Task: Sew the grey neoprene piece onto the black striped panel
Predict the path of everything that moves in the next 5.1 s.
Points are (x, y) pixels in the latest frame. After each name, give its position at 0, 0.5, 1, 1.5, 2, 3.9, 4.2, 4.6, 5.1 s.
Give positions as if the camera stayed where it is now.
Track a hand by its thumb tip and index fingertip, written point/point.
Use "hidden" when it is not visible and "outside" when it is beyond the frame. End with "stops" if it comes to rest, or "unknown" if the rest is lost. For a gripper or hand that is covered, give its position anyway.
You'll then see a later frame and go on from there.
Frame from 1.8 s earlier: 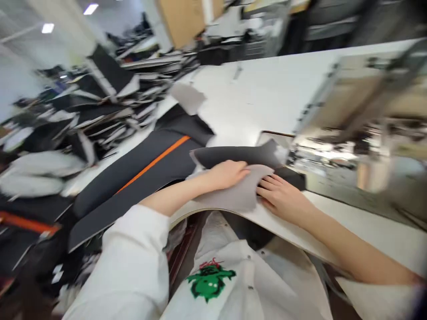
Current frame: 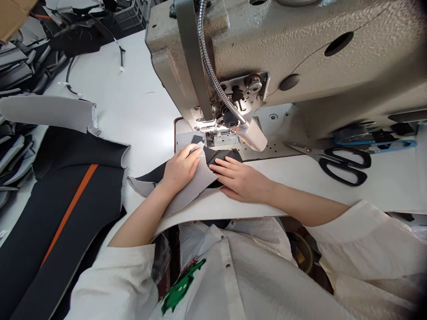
grey neoprene piece: (195, 185) (195, 183) (201, 179) (204, 178) (203, 179) (180, 157) (171, 162) (174, 163) (171, 143)
black panel with red stitching: (156, 176) (157, 173) (161, 168) (164, 167) (162, 170) (156, 127) (156, 123) (158, 121) (160, 100)
left hand: (197, 159)/(200, 149) (197, 154)/(200, 147) (205, 152)/(208, 144) (208, 150)/(210, 142) (207, 152)/(208, 143) (208, 160)/(214, 144) (203, 158)/(212, 149) (211, 159)/(214, 148) (204, 148)/(211, 142)
right hand: (221, 188)/(216, 178) (216, 184)/(210, 178) (226, 180)/(218, 177) stops

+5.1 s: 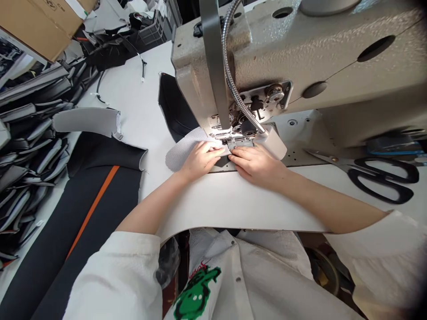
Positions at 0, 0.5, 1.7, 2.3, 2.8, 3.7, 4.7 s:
grey neoprene piece: (185, 149) (184, 150) (184, 143) (184, 138) (184, 131) (183, 132) (181, 152)
black panel with red stitching: (176, 108) (174, 109) (178, 100) (180, 95) (178, 85) (176, 88) (144, 148)
left hand: (217, 155)/(223, 149) (217, 155)/(224, 152) (217, 153)/(224, 153) (216, 149)/(221, 150) (216, 142)/(219, 142) (214, 141)/(220, 143) (200, 156)/(199, 162)

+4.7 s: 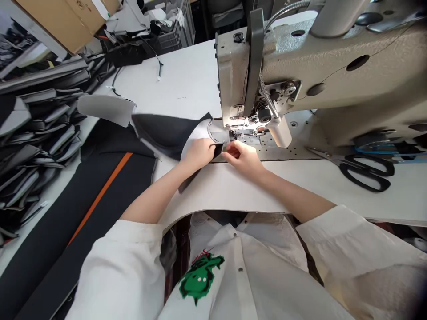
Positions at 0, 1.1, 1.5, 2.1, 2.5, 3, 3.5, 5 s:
grey neoprene piece: (197, 140) (204, 177) (195, 176) (202, 140) (201, 153) (194, 156) stops
black panel with red stitching: (167, 133) (233, 211) (231, 205) (206, 113) (175, 136) (175, 129) (172, 135) (170, 141)
left hand: (214, 146)/(212, 152) (211, 155)/(199, 159) (213, 153)/(201, 158) (216, 149)/(216, 149) (206, 170)/(209, 167) (217, 167)/(212, 170) (219, 168)/(218, 174) (220, 167)/(219, 172)
right hand: (222, 154)/(226, 152) (232, 156)/(224, 164) (232, 153)/(226, 163) (222, 164)/(221, 158) (226, 158)/(226, 158) (221, 165)/(221, 163) (222, 165)/(222, 163) (223, 163)/(224, 157)

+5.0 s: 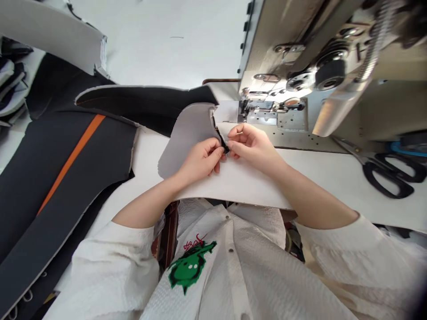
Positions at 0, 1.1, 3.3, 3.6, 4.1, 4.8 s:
black panel with red stitching: (147, 107) (151, 95) (151, 88) (160, 78) stops
white striped fabric tape: hidden outside (389, 234) (405, 257) (307, 222) (259, 181)
left hand: (222, 151)/(219, 158) (224, 148)/(223, 152) (216, 121)/(217, 108) (254, 183)/(259, 178) (278, 223)/(266, 215) (248, 156)/(257, 151)
right hand: (227, 147)/(230, 138) (236, 146)/(233, 148) (286, 244)/(296, 255) (300, 238)/(292, 236) (372, 243)/(361, 242) (266, 196)/(256, 178)

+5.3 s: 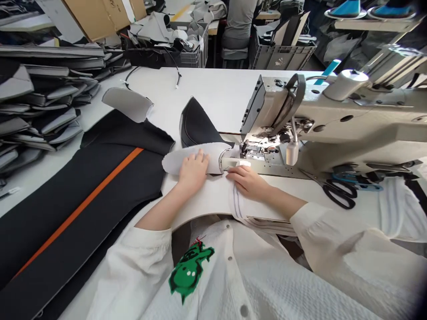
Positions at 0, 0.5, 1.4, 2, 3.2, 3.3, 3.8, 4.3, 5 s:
grey neoprene piece: (193, 157) (212, 171) (218, 183) (223, 185) (222, 184) (223, 180) (229, 181) (214, 163) (213, 156)
black panel with red stitching: (199, 127) (196, 126) (197, 152) (204, 154) (208, 150) (212, 144) (217, 143) (220, 132) (222, 124)
white striped fabric tape: (238, 200) (238, 191) (237, 202) (248, 204) (250, 200) (252, 198) (258, 201) (268, 204) (267, 202)
left hand: (204, 171)/(209, 156) (226, 158)/(217, 168) (230, 167)/(228, 156) (232, 167)/(232, 159) (232, 161)/(233, 157) (236, 158)/(237, 156) (245, 161)/(243, 156) (234, 174)/(242, 168) (232, 166)/(245, 166)
right hand: (237, 181)/(228, 178) (237, 172)/(235, 171) (235, 180)/(233, 159) (241, 179)/(236, 161) (246, 171)/(237, 163) (249, 169)/(240, 161) (248, 172)/(247, 157) (250, 176)/(247, 161) (249, 168)/(249, 158)

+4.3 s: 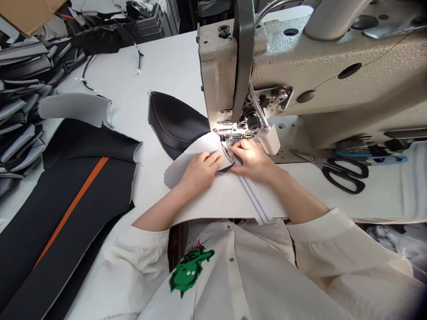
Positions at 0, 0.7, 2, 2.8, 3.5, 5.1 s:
grey neoprene piece: (191, 157) (189, 148) (185, 133) (188, 134) (179, 167) (175, 174)
black panel with red stitching: (175, 123) (177, 113) (187, 89) (181, 90) (152, 147) (165, 133)
white striped fabric tape: (254, 197) (252, 195) (240, 194) (249, 205) (256, 200) (236, 192)
black-handled scissors: (334, 170) (334, 170) (334, 170) (334, 170) (334, 170) (269, 169)
left hand: (211, 168)/(221, 158) (207, 159)/(224, 156) (204, 144)/(220, 144) (209, 146)/(212, 136) (202, 184)/(208, 171) (215, 159)/(216, 160)
right hand: (230, 167)/(227, 149) (230, 158)/(229, 145) (228, 156)/(225, 144) (225, 166)/(222, 152) (224, 162)/(220, 163) (261, 171)/(256, 161)

